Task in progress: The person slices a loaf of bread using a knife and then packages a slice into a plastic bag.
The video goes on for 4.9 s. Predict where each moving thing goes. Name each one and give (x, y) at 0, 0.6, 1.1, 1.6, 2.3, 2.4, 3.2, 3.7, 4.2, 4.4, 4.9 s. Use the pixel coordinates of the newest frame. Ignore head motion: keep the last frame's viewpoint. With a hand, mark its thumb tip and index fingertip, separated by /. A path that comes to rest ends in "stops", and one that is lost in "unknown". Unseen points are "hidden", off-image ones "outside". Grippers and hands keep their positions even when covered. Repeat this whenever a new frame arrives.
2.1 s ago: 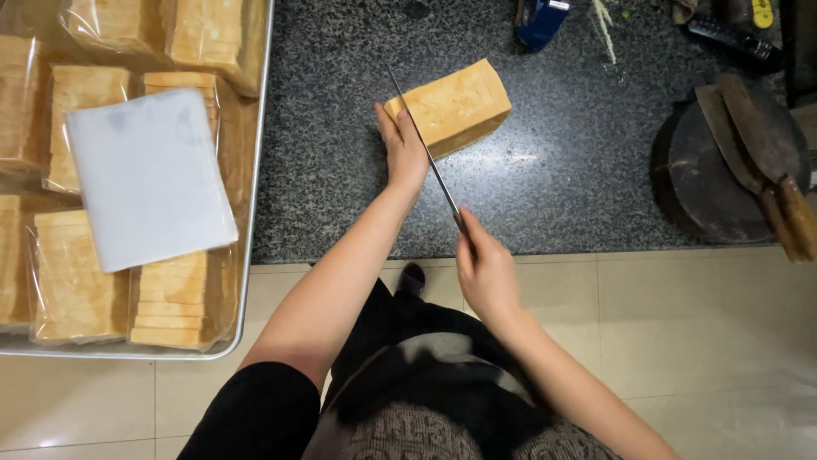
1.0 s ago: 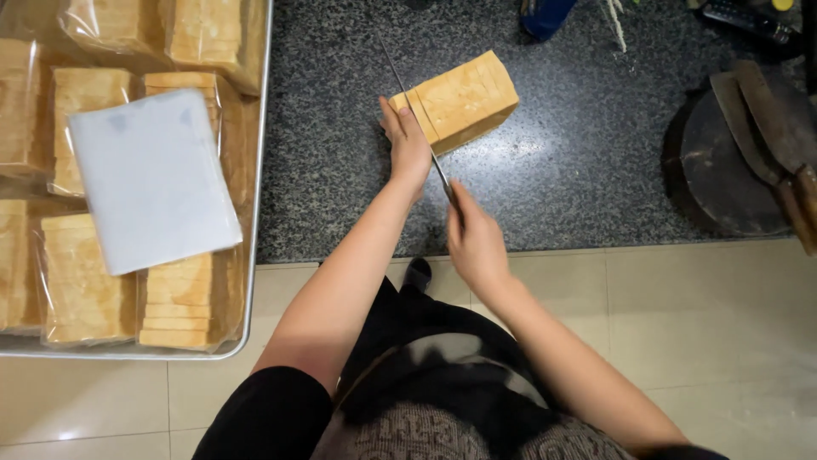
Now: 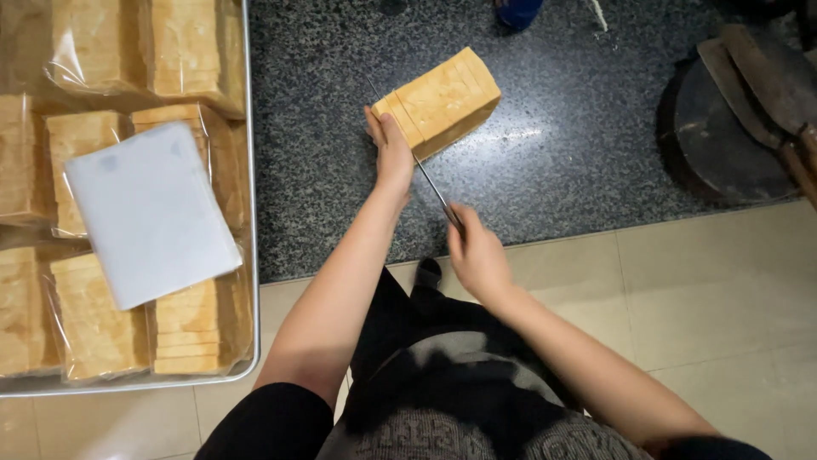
long bread knife with dark handle: (421, 170) (428, 190) (405, 152) (399, 146) (393, 142) (398, 145) (589, 248) (598, 107) (611, 86) stops
loaf of bread: (438, 105) (433, 110) (438, 113) (440, 114) (436, 115) (435, 114) (440, 113) (441, 100) (457, 91) outside outside
left hand: (383, 116)/(367, 108) (401, 174)/(362, 119) (403, 178)/(365, 124) (405, 179)/(368, 125) (404, 178)/(366, 126) (404, 177)/(366, 126) (412, 180)/(365, 121) (367, 126)/(366, 120) (399, 70)/(400, 73) outside outside
right hand: (453, 226)/(454, 207) (462, 252)/(462, 224) (434, 205)/(430, 180) (431, 200)/(427, 178) (425, 202)/(423, 175) (428, 209)/(426, 179) (612, 313)/(628, 294) (613, 173)/(630, 150) (483, 37)/(501, 32) outside outside

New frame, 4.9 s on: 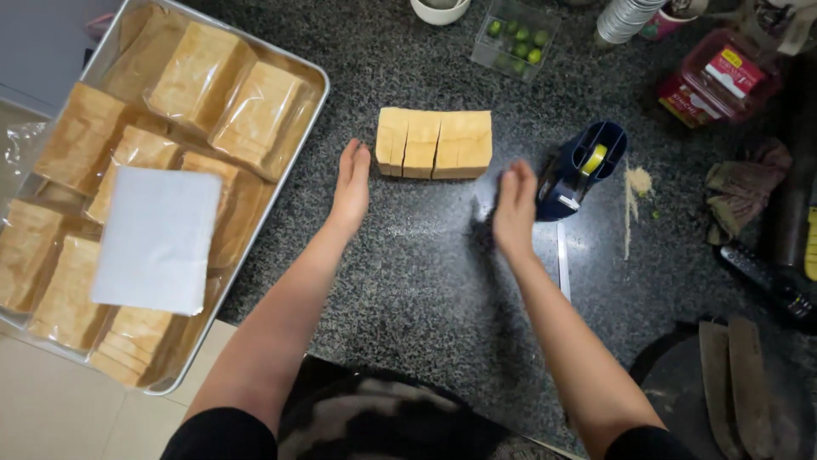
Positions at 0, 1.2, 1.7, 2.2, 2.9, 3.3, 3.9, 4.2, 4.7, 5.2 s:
loaf of bread: (434, 143) (393, 143) (286, 227) (225, 250) (221, 247) (223, 253) (209, 268) (155, 300) stops
clear plastic bag: hidden hidden hidden hidden (112, 230) (42, 214) outside (67, 310) (111, 305) (170, 315)
left hand: (362, 150)/(354, 139) (337, 159)/(361, 155) (261, 248)/(299, 232) (179, 281)/(183, 279) (140, 262)/(133, 261) outside outside (86, 311)/(99, 297) (56, 274)/(76, 269) (63, 273)/(96, 289)
right hand: (505, 178)/(515, 163) (409, 164)/(432, 124) (245, 297)/(225, 247) (216, 301)/(210, 261) (212, 297)/(205, 277) (207, 299)/(199, 281) (204, 292)/(190, 273) (130, 299)/(106, 216) (206, 239)/(204, 232) (228, 235)/(231, 246)

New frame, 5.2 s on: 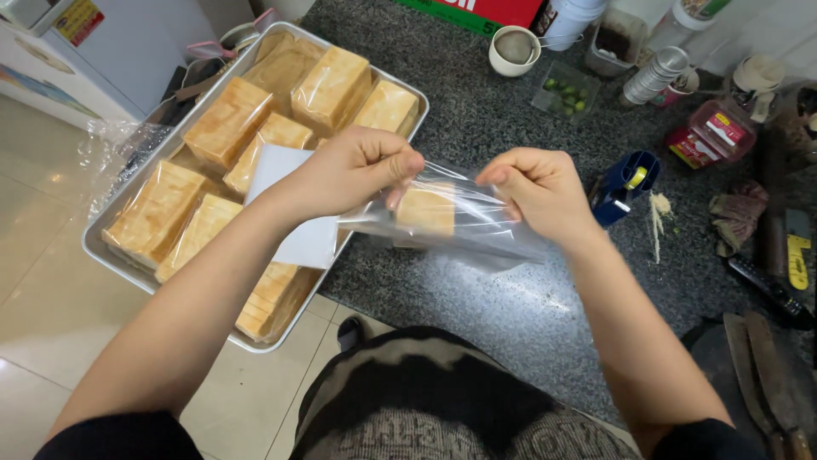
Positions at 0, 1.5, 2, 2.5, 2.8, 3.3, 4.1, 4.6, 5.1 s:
clear plastic bag: (447, 220) (428, 168) (511, 171) (465, 146) (485, 131) (440, 141) (425, 221) (421, 216) (420, 216)
left hand: (419, 165)/(408, 190) (373, 160)/(389, 153) (447, 185)/(472, 163) (398, 135)/(424, 112) (405, 160)/(415, 167) (373, 167)/(381, 161) (386, 232)/(391, 226) (385, 213)/(389, 207) (384, 218)/(381, 214)
right hand: (496, 165)/(485, 178) (488, 174)/(486, 182) (575, 136)/(569, 124) (510, 161)/(511, 138) (503, 142)/(515, 163) (485, 158)/(475, 155) (457, 240)/(449, 230) (445, 223)/(438, 218) (439, 221)/(439, 215)

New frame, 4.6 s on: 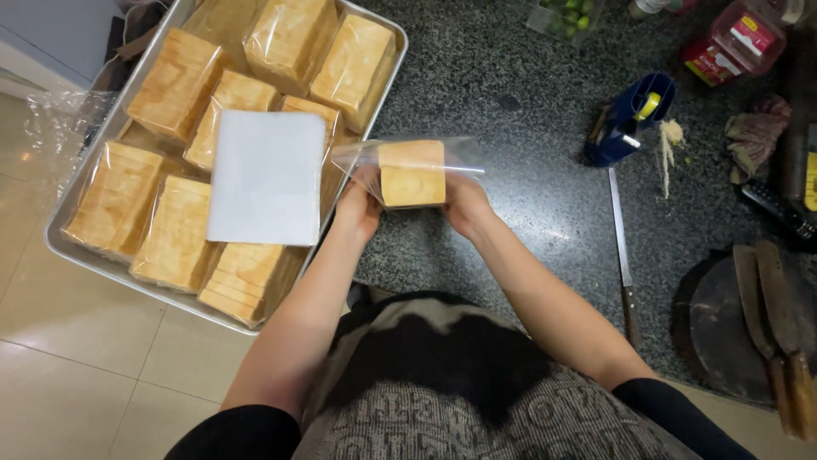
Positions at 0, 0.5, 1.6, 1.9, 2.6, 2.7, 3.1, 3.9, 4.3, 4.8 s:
loaf of bread: (412, 175) (412, 175) (412, 175) (417, 171) (426, 149) (428, 150) (431, 151) (412, 185) (403, 195) (388, 186)
clear plastic bag: (411, 169) (411, 168) (423, 148) (417, 151) (428, 135) (431, 135) (433, 135) (415, 161) (407, 167) (394, 176)
left hand: (372, 169)/(376, 161) (373, 174)/(369, 170) (294, 115)/(313, 88) (376, 161)/(390, 150) (387, 156)/(391, 176) (406, 195)/(397, 174) (390, 190)/(387, 190) (377, 107)/(360, 136) (429, 187)/(403, 156) (387, 207)/(384, 202)
right hand: (437, 174)/(430, 169) (431, 172)/(431, 165) (440, 170)/(435, 168) (453, 171)/(429, 166) (461, 160)/(436, 171) (444, 196)/(435, 188) (436, 196)/(440, 200) (474, 169)/(482, 189) (459, 146)/(480, 155) (392, 122)/(400, 121)

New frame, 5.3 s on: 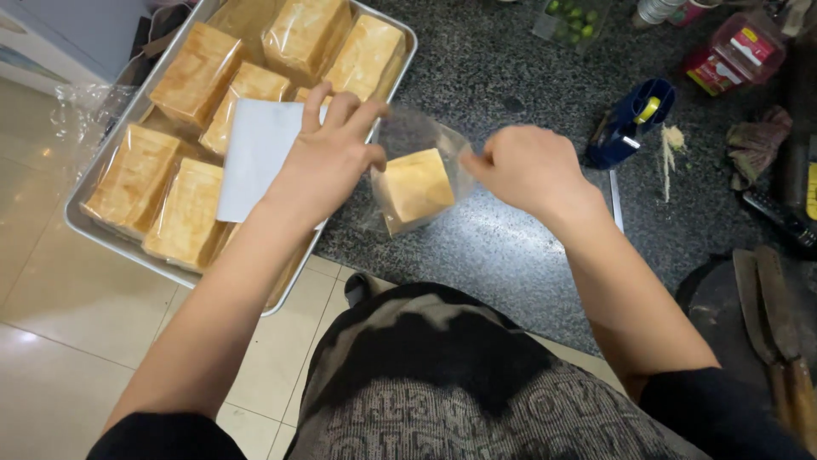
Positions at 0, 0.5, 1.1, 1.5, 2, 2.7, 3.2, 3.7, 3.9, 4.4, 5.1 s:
left hand: (364, 169)/(371, 176) (354, 176)/(365, 177) (407, 219)/(354, 169) (396, 188)/(370, 165) (403, 204)/(371, 170) (391, 232)/(380, 218) (397, 188)/(348, 165) (396, 186)/(354, 178) (388, 188)/(359, 176) (412, 197)/(368, 169) (397, 194)/(383, 171)
right hand: (469, 160)/(497, 178) (467, 131)/(481, 142) (434, 219)/(447, 167) (433, 183)/(448, 160) (432, 202)/(448, 163) (458, 216)/(473, 206) (431, 187)/(501, 142) (431, 168)/(475, 145) (425, 171)/(454, 149) (431, 167)/(432, 151) (433, 192)/(446, 165)

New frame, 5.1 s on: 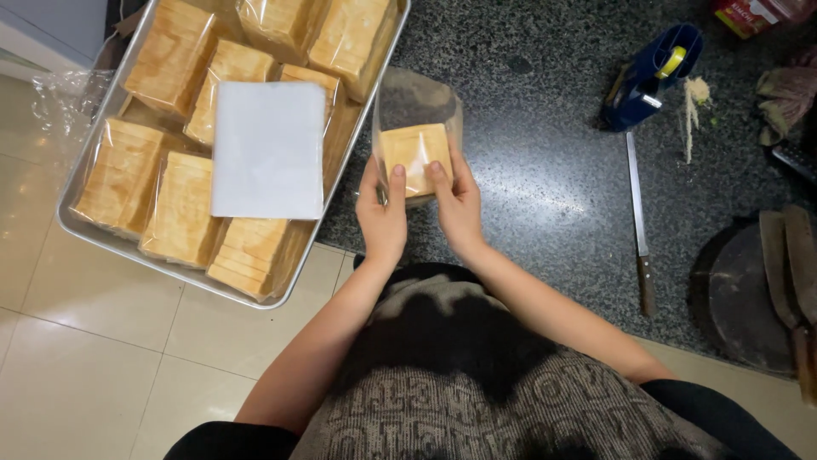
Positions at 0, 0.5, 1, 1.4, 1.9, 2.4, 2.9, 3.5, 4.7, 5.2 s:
clear plastic bag: (417, 135) (416, 139) (414, 138) (414, 141) (406, 141) (403, 137) (403, 136) (406, 144) (413, 165) (417, 167)
left hand: (395, 170)/(380, 147) (392, 168)/(375, 147) (394, 176)/(373, 152) (394, 191)/(372, 153) (388, 181)/(371, 152) (400, 181)/(374, 140) (386, 191)/(367, 156) (408, 207)/(413, 169) (413, 219)/(430, 187) (396, 215)/(426, 210)
right hand: (434, 166)/(447, 136) (443, 152)/(451, 126) (448, 160)/(440, 139) (450, 169)/(451, 142) (427, 176)/(429, 142) (402, 195)/(395, 152) (406, 191)/(410, 153) (434, 174)/(447, 133) (410, 173)/(393, 163) (442, 171)/(419, 148)

